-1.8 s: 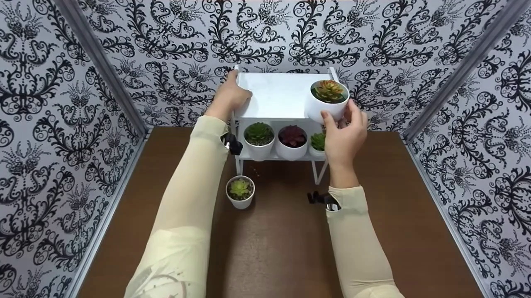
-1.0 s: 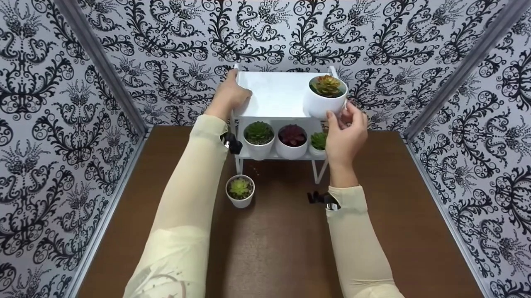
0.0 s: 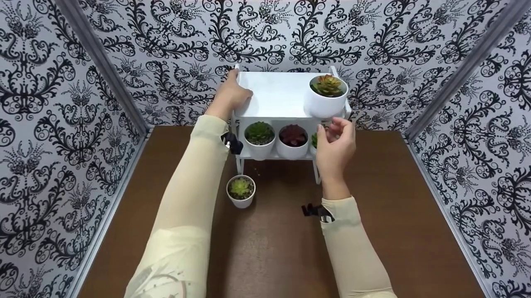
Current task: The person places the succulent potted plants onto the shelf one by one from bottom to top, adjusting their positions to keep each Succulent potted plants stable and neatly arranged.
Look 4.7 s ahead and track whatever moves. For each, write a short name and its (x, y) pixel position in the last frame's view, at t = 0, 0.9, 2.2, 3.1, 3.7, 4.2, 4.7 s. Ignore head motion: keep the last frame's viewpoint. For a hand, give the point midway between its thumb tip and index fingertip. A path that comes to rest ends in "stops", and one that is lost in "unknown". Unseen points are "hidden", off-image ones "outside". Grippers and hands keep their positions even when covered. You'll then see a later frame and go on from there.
right hand: (328, 125) (321, 134) (283, 157) (266, 166) (261, 171) (257, 175) (255, 180)

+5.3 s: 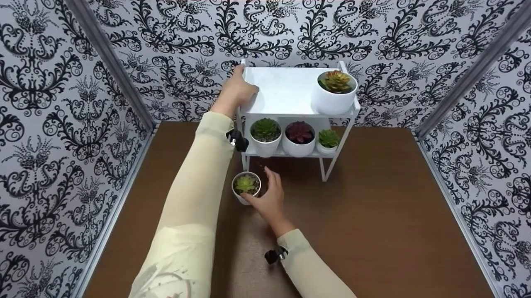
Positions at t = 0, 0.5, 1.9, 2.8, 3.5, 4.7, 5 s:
white pot with lime-green succulent: (246, 187) (247, 187) (246, 187) (246, 188) (254, 182) (259, 181) (261, 180)
right hand: (254, 182) (252, 185) (247, 190) (247, 190) (253, 185) (258, 184) (261, 183)

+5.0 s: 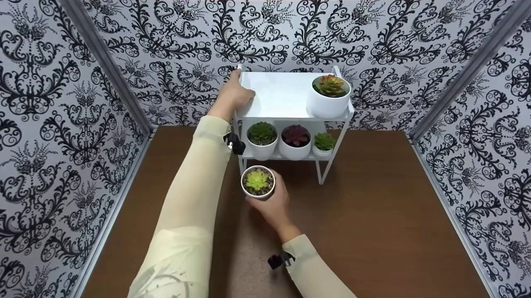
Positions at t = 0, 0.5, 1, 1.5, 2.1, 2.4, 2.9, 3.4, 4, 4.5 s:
white pot with lime-green succulent: (258, 183) (263, 178) (265, 176) (271, 172) (280, 161) (284, 155) (290, 146) (292, 142) (293, 135) (295, 126)
right hand: (258, 186) (262, 181) (264, 178) (271, 174) (279, 164) (284, 159) (290, 148) (292, 145) (293, 137) (294, 128)

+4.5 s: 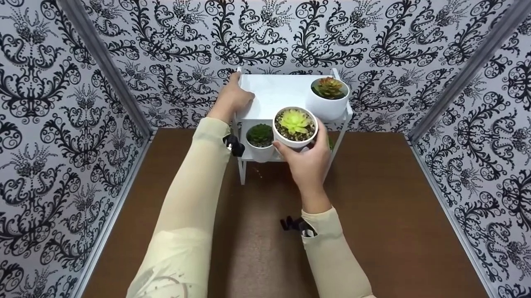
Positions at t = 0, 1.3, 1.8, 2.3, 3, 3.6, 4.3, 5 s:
white pot with lime-green succulent: (295, 128) (295, 110) (292, 104) (292, 103) hidden hidden (290, 102) (290, 101)
right hand: (294, 130) (294, 112) (293, 106) (295, 107) unknown

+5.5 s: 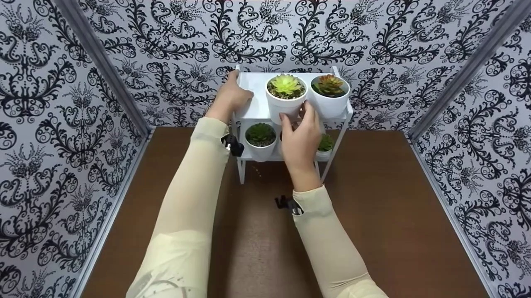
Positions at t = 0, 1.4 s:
right hand: (294, 109) (292, 163)

